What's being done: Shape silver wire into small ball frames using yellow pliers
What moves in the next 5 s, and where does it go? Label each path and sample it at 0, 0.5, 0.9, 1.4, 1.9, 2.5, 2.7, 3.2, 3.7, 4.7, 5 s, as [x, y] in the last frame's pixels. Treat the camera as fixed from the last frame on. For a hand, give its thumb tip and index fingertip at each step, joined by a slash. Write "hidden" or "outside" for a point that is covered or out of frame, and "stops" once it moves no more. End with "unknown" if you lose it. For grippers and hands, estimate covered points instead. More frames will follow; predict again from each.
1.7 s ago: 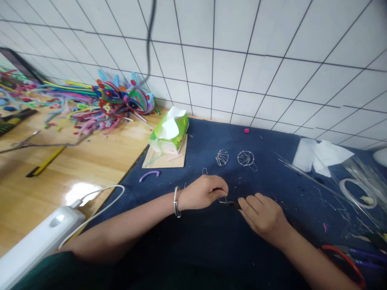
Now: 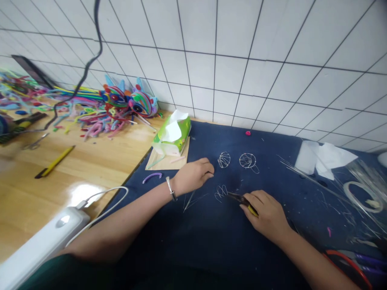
yellow-handled pliers: [240, 199] [243, 197] [243, 198] [243, 196] [242, 202] [241, 203] [240, 204] [237, 209] [241, 202] [238, 206] [237, 207]
left hand: [212, 173]/[213, 174] [227, 187]/[224, 184] [224, 185]/[223, 187] [226, 186]/[227, 187] [226, 188]/[228, 191] [226, 190]/[227, 189] [227, 191]/[228, 192] [225, 198]/[232, 204] [224, 187]/[225, 184] [227, 192]/[228, 192] [227, 193]/[228, 192]
right hand: [246, 205]/[244, 198] [248, 204]/[245, 196] [247, 205]/[245, 197] [250, 204]/[249, 193] [251, 207]/[247, 198] [252, 207]/[246, 200] [250, 207]/[245, 200] [246, 214]/[243, 210] [248, 207]/[246, 198] [249, 208]/[244, 201] [247, 210]/[242, 202]

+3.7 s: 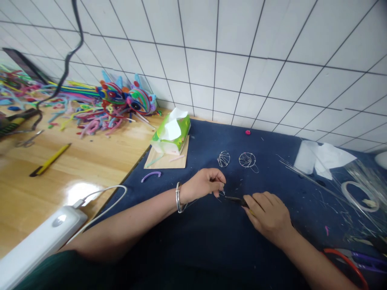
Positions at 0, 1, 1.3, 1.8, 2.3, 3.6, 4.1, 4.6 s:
U-shaped silver wire piece: [223, 193] [225, 197] [225, 197] [228, 198] [228, 200] [206, 172] [199, 169] [199, 169]
left hand: [224, 186]/[225, 184] [227, 192]/[228, 191] [227, 193]/[228, 191] [228, 193]/[228, 195] [226, 196]/[229, 201] [208, 170]/[208, 172] [218, 187]/[218, 189] [217, 185]/[224, 189]
right hand: [248, 206]/[245, 198] [249, 208]/[243, 200] [247, 209]/[242, 201] [245, 211]/[242, 202] [243, 215]/[240, 207] [245, 205]/[243, 197] stops

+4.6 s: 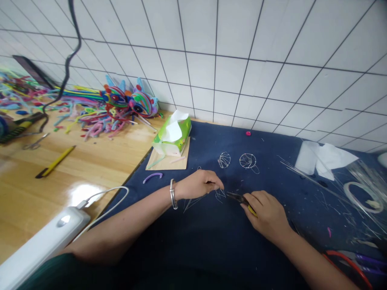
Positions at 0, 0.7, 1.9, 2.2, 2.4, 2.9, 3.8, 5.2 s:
yellow-handled pliers: [240, 198] [240, 204] [237, 209] [236, 210] [236, 212] [237, 207] stops
U-shaped silver wire piece: [222, 192] [221, 199] [221, 200] [221, 201] [221, 201] [222, 202] [226, 198] [228, 201]
left hand: [217, 186]/[225, 189] [220, 194]/[225, 198] [225, 195]/[227, 194] [225, 200]/[231, 204] [226, 204]/[232, 209] [225, 197]/[228, 200] [228, 193]/[227, 196] [228, 194]/[230, 199]
right hand: [247, 205]/[244, 197] [249, 208]/[245, 199] [249, 212]/[242, 204] [244, 215]/[241, 208] [243, 216]/[240, 210] [245, 211]/[242, 205] [249, 209]/[244, 202] [246, 213]/[242, 203]

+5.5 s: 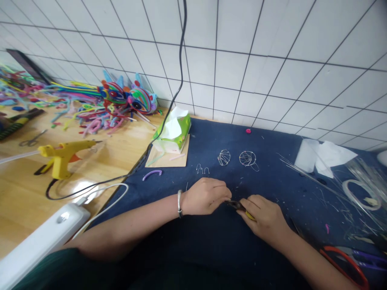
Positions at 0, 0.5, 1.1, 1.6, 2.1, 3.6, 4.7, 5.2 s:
yellow-handled pliers: [237, 205] [242, 198] [241, 197] [241, 199] [241, 200] [241, 203] [239, 206] [239, 205]
U-shaped silver wire piece: [217, 185] [205, 168] hidden hidden hidden hidden hidden hidden
left hand: [227, 198]/[230, 199] [206, 165]/[207, 167] [220, 192]/[218, 191] [221, 192]/[223, 195] [224, 193]/[228, 195] [228, 193]/[227, 191] [227, 195]/[231, 201] [228, 195]/[232, 199]
right hand: [243, 211]/[241, 205] [246, 203]/[245, 196] [246, 202]/[244, 195] [246, 203]/[243, 197] [248, 204]/[245, 197] [250, 206]/[246, 198] [246, 210]/[243, 205] [245, 210]/[243, 205]

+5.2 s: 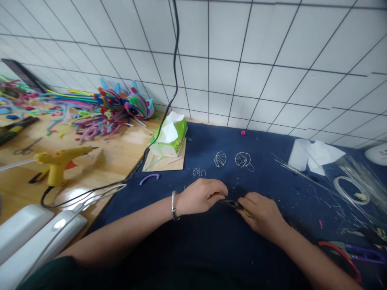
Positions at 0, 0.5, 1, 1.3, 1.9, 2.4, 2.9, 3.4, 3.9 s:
U-shaped silver wire piece: hidden [221, 196] [222, 197] [223, 198] [224, 198] [208, 183] [196, 171] hidden hidden
left hand: [223, 195]/[227, 199] [225, 191]/[223, 189] [226, 193]/[223, 192] [226, 193]/[224, 191] [225, 192]/[224, 193] [223, 193]/[226, 196] [197, 167]/[197, 171] [201, 167]/[203, 169] [221, 190]/[220, 186]
right hand: [241, 209]/[239, 204] [246, 207]/[240, 199] [244, 206]/[238, 199] [244, 207]/[238, 200] [241, 209]/[237, 200] [238, 210]/[237, 204] [240, 206]/[237, 200] [241, 205]/[239, 198] [242, 202]/[239, 196]

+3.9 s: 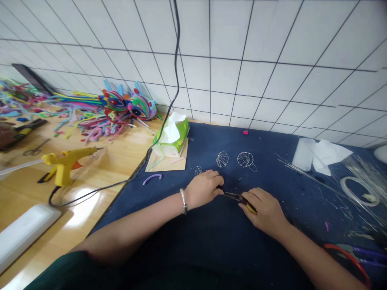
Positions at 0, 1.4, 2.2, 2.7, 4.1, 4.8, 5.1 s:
yellow-handled pliers: [240, 198] [240, 200] [236, 208] [236, 207] stops
U-shaped silver wire piece: [221, 191] [223, 198] [221, 204] hidden [223, 202] stops
left hand: [223, 190]/[222, 187] [226, 192]/[225, 192] [226, 200]/[223, 196] [224, 198]/[225, 201] [227, 197]/[225, 194] stops
right hand: [244, 203]/[242, 196] [250, 205]/[246, 198] [249, 209]/[242, 203] [244, 211]/[240, 205] [247, 209]/[239, 203] [246, 211]/[238, 204] [242, 212]/[238, 204]

